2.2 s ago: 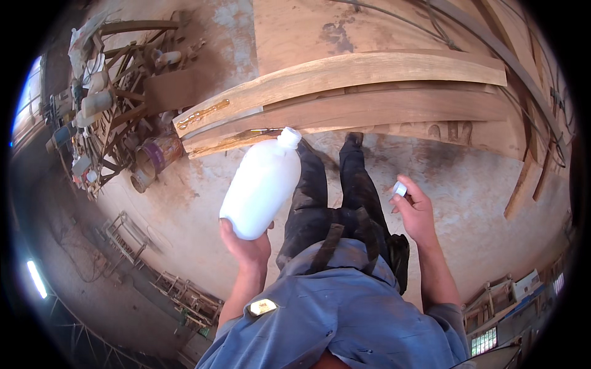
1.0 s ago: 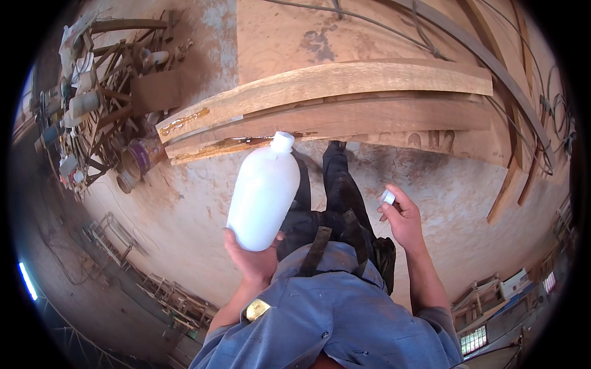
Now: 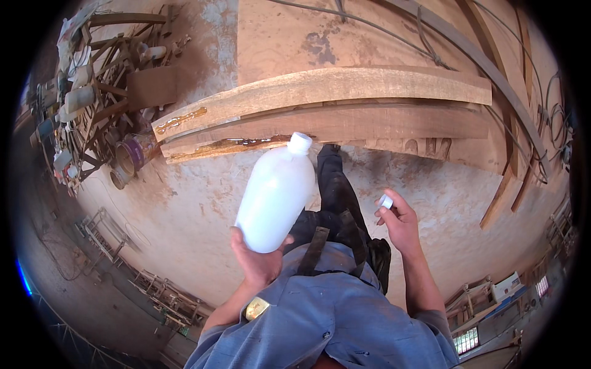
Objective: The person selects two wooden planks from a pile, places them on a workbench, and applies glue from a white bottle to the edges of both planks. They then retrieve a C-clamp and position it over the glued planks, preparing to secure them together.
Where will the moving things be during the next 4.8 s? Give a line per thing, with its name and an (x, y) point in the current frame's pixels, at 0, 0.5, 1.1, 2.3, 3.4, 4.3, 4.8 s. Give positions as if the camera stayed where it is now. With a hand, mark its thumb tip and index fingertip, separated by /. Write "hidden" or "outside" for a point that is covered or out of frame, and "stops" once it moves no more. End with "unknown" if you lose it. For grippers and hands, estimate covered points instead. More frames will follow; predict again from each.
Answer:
white plastic glue bottle: (275, 196) (272, 198) (273, 198) (286, 197) (319, 199) (304, 203) (296, 204)
small white bottle cap: (383, 200) (383, 201) hidden (377, 204) (359, 199) (341, 205) (337, 208)
left hand: (229, 225)/(261, 207) (230, 227)/(261, 210) (233, 230)/(263, 211) (245, 230)/(274, 211) (320, 242)/(306, 190) (299, 243)/(289, 194) (291, 243)/(285, 195)

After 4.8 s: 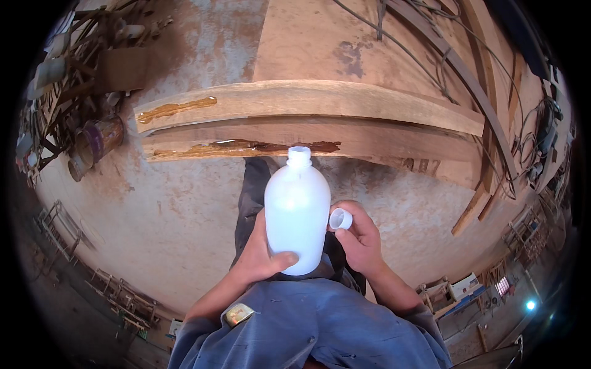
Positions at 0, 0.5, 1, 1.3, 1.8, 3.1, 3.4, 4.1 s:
white plastic glue bottle: (297, 214) (289, 214) (279, 215) (277, 216) (271, 215) (249, 219) (251, 221) hidden
small white bottle cap: (341, 219) (333, 220) (323, 221) (321, 221) (313, 220) (290, 224) stops
left hand: (297, 256)/(281, 204) (288, 256)/(275, 205) (278, 257)/(267, 204) (274, 257)/(263, 205) (267, 256)/(257, 205) (241, 261)/(240, 209) (243, 262)/(241, 211) unknown
right hand: (336, 231)/(336, 205) (329, 232)/(329, 204) (320, 234)/(319, 206) (317, 234)/(316, 207) (310, 234)/(307, 205) (288, 240)/(283, 209) stops

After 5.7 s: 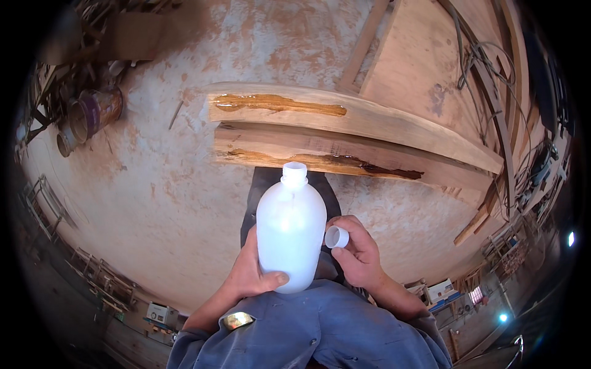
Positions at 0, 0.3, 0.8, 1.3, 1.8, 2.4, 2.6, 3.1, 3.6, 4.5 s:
white plastic glue bottle: (291, 231) (281, 231) (270, 230) (258, 228) (248, 225) (247, 218) (256, 210) (256, 239) (282, 276) (312, 290)
small white bottle cap: (336, 237) (327, 238) (315, 237) (303, 236) (291, 234) (288, 224) (299, 217) (302, 223) (300, 289) (361, 305)
left hand: (287, 276)/(276, 220) (276, 275)/(267, 220) (264, 275)/(257, 218) (252, 273)/(246, 217) (239, 272)/(236, 214) (238, 262)/(233, 204) (249, 252)/(235, 195) (248, 278)/(235, 216) (267, 308)/(265, 248) (289, 317)/(299, 264)
right hand: (333, 251)/(332, 223) (324, 251)/(322, 223) (313, 251)/(310, 220) (302, 250)/(297, 219) (290, 248)/(286, 215) (288, 238)/(283, 209) (297, 230)/(293, 201) (303, 243)/(287, 205) (313, 298)/(284, 285) (356, 318)/(358, 293)

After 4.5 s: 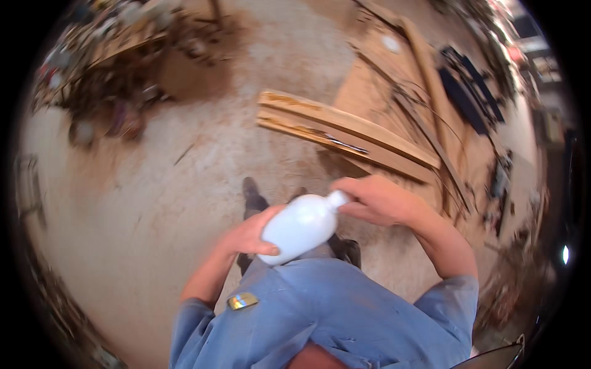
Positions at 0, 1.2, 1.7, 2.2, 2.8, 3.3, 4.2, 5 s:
white plastic glue bottle: (300, 227) (255, 211) (294, 202) (345, 219) (336, 196) (338, 176) (370, 85) (374, 84)
small white bottle cap: (340, 197) (301, 190) (360, 201) (394, 217) (377, 181) (383, 163) (402, 79) (401, 79)
left hand: (279, 253)/(290, 209) (236, 235)/(253, 190) (296, 234)/(301, 187) (322, 238)/(341, 195) (310, 220)/(326, 175) (306, 199)/(319, 148) (245, 150)/(239, 122) (264, 133)/(272, 115)
right hand: (338, 205)/(336, 194) (296, 198)/(300, 191) (357, 208)/(357, 196) (390, 211)/(390, 206) (376, 175)/(377, 174) (387, 146)/(381, 153) (388, 76)/(402, 70) (347, 176)/(354, 164)

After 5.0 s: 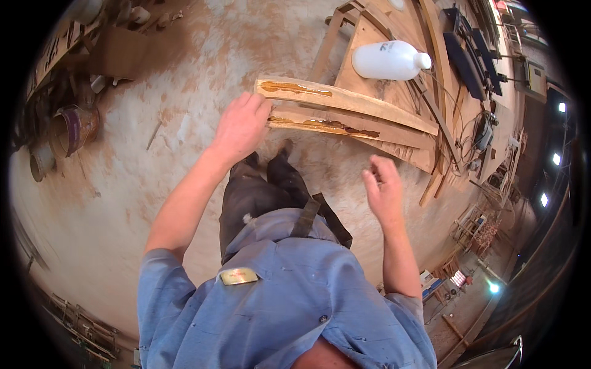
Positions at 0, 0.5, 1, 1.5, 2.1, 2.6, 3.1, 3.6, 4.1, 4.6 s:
darker curved wooden plank: (356, 126) (356, 131) (336, 142) (337, 139) (376, 127) (376, 127) hidden hidden hidden hidden
left hand: (262, 127)/(269, 105) (258, 135)/(265, 115) (253, 148)/(264, 140) (254, 147)/(265, 134) (265, 153)/(273, 121) (357, 231)/(369, 218) (414, 226)/(420, 220) (418, 230)/(419, 223) (420, 236)/(419, 230) (436, 244)/(436, 239)
right hand: (366, 172)/(372, 157) (380, 163)/(379, 161) (399, 146)/(386, 148) (398, 146)/(388, 149) (345, 212)/(338, 213) (365, 252)/(364, 251) (325, 286)/(323, 285) (368, 276)/(366, 276) (395, 282)/(392, 280) (401, 278)/(400, 277)

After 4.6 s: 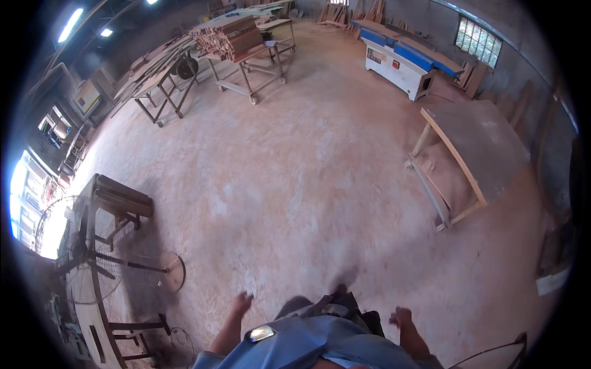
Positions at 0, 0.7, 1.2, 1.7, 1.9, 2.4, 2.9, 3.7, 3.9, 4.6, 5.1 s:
bunch of metal C-clamps: hidden hidden (263, 37) (263, 37) (263, 37) (263, 37) (270, 40) (271, 37) (274, 37) (283, 28) (272, 27)
left hand: (249, 299)/(244, 297) (260, 143)/(256, 145) (273, 141)/(270, 146) (255, 72)/(252, 77) (262, 82)/(262, 87) (280, 68)/(281, 73) (292, 71)/(294, 76) (274, 53)/(274, 57) (273, 53)/(273, 56) (271, 53)/(273, 56) (277, 46)/(273, 49)
right hand: (390, 308)/(389, 312) (371, 169)/(370, 174) (324, 80)/(324, 81) (285, 50)/(286, 51) (272, 45)/(275, 45) (266, 46)/(270, 43) (272, 47)/(273, 48) (274, 46)/(276, 47) (279, 47)/(281, 47) (290, 36)/(290, 37) (278, 38)/(279, 39)

